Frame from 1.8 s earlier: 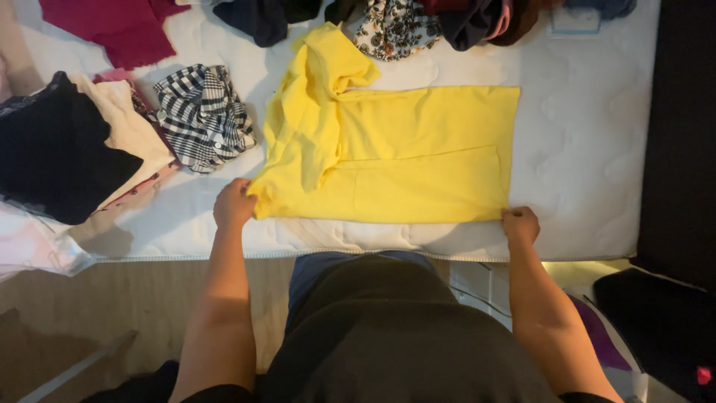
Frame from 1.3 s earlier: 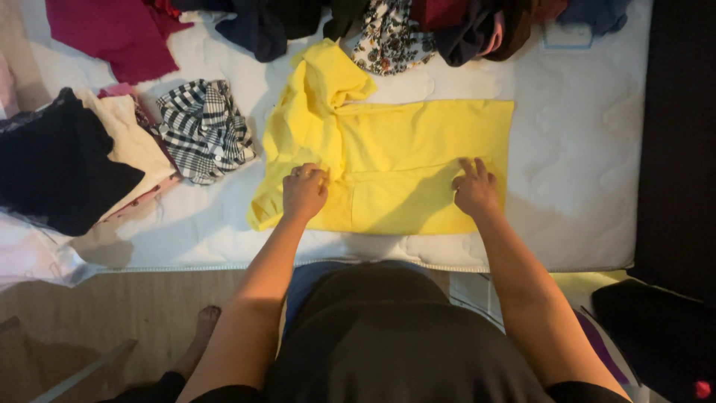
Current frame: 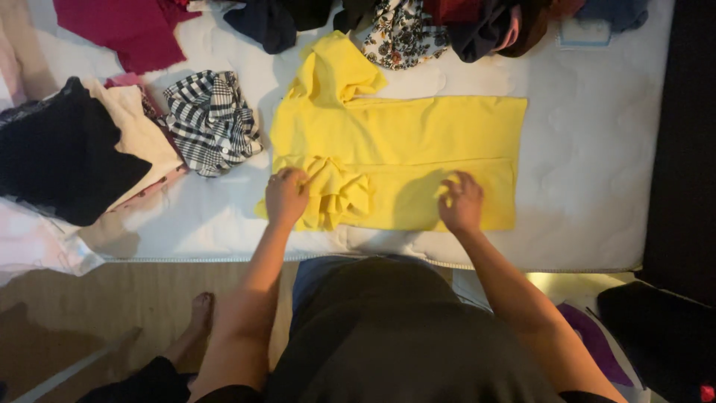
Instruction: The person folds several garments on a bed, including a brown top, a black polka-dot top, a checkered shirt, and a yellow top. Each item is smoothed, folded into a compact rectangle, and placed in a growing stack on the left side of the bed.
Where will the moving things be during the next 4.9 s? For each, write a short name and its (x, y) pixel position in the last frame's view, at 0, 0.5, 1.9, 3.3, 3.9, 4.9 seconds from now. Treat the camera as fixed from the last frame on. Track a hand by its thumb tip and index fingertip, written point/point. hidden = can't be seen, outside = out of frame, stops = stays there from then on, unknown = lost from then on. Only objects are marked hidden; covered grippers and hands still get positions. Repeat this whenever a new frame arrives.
yellow collared top: (380, 157) (385, 152) (404, 157) (383, 176) (370, 176) (367, 177)
left hand: (306, 190)/(308, 183) (314, 174)/(309, 181) (353, 83)/(335, 83) (320, 201)/(322, 188) (312, 194)/(324, 182) (322, 206)/(324, 178)
right hand: (444, 197)/(447, 181) (374, 200)/(371, 191) (490, 121)/(490, 94) (348, 189)/(353, 159) (327, 192)/(335, 172) (390, 221)/(394, 211)

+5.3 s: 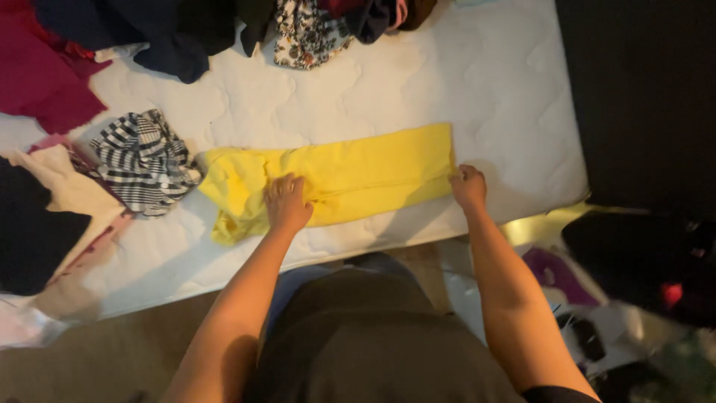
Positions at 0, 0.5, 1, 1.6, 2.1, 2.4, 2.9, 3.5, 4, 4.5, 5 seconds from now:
yellow collared top: (333, 179) (328, 186) (311, 191) (301, 190) (279, 176) (277, 172) (264, 171) (298, 204) (306, 205) (304, 204) (249, 169)
left hand: (309, 206)/(301, 180) (339, 205)/(333, 193) (352, 192)/(341, 177) (311, 206)/(305, 194) (237, 192)/(221, 188) (235, 184)/(245, 194) (255, 192)/(259, 194) (263, 197)/(252, 185) (272, 185)/(269, 180) (283, 214)/(285, 204) (226, 190)/(230, 173)
right hand: (448, 175)/(461, 166) (416, 172)/(420, 155) (394, 206)/(392, 195) (385, 188)/(388, 181) (316, 175)/(321, 155) (242, 208)/(242, 194) (265, 208)/(268, 178) (328, 218)/(335, 216) (328, 217)/(343, 209) (310, 216)/(314, 208) (262, 183)/(262, 168)

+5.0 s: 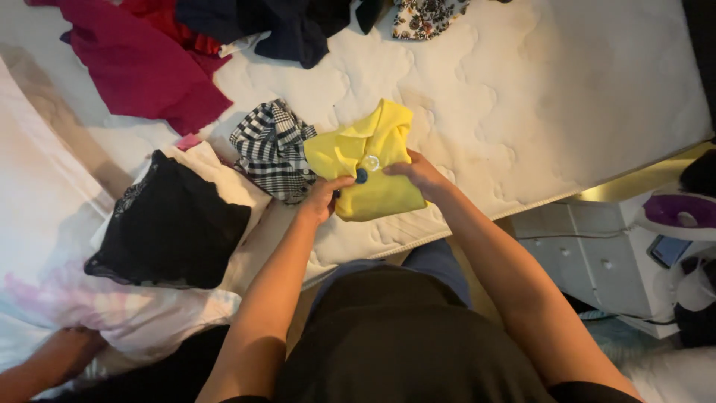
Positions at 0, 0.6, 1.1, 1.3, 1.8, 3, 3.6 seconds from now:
yellow collared top: (367, 160) (373, 160) (339, 142) (282, 133) (241, 157) (230, 167) (230, 167)
left hand: (352, 181)/(350, 165) (341, 178)/(335, 161) (323, 173)/(316, 149) (273, 173)/(255, 149) (251, 200)/(227, 200) (416, 173)/(412, 167) (546, 38)/(541, 20)
right hand: (388, 172)/(381, 158) (404, 173)/(412, 170) (358, 152)/(355, 132) (307, 148)/(301, 124) (270, 167)/(278, 147) (448, 181)/(450, 170) (540, 67)/(540, 65)

